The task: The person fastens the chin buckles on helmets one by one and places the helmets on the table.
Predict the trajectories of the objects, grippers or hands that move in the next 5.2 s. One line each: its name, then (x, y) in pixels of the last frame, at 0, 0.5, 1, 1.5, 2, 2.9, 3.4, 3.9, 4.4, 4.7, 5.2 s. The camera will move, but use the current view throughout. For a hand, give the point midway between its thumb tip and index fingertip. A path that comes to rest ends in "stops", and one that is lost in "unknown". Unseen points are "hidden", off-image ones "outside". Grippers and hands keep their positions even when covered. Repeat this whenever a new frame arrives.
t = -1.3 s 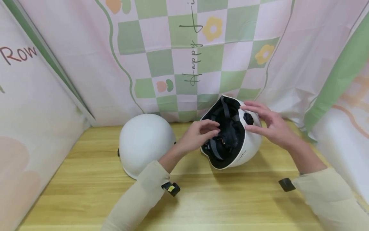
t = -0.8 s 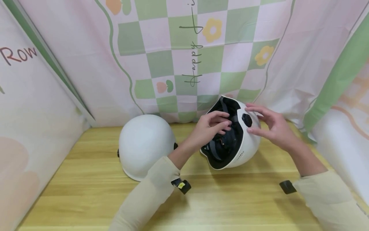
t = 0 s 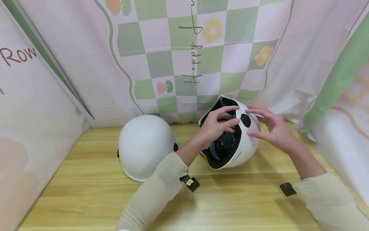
white helmet with black lining: (231, 133) (231, 134) (232, 133) (234, 133) (240, 134) (236, 135) stops
left hand: (247, 114) (248, 115) (247, 115) (243, 112) (235, 109) (223, 109) (218, 110) (212, 113) (211, 114) (211, 115) (210, 119)
right hand: (255, 122) (255, 123) (256, 122) (259, 118) (265, 116) (264, 127) (266, 126) (266, 127) (266, 127) (267, 127) (270, 125)

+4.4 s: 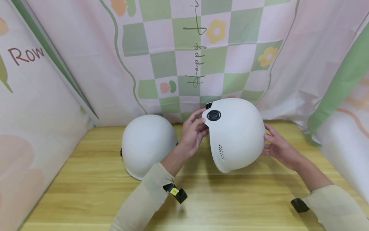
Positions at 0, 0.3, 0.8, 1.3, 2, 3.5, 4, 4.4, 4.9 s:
white helmet with black lining: (235, 134) (235, 135) (236, 135) (236, 136) (235, 137) (227, 144) (227, 146) (228, 147) (230, 147)
left hand: (214, 114) (213, 115) (213, 120) (211, 121) (210, 121) (214, 133) (214, 135) (215, 136) (218, 136)
right hand: (270, 128) (270, 128) (273, 127) (273, 128) (272, 130) (261, 135) stops

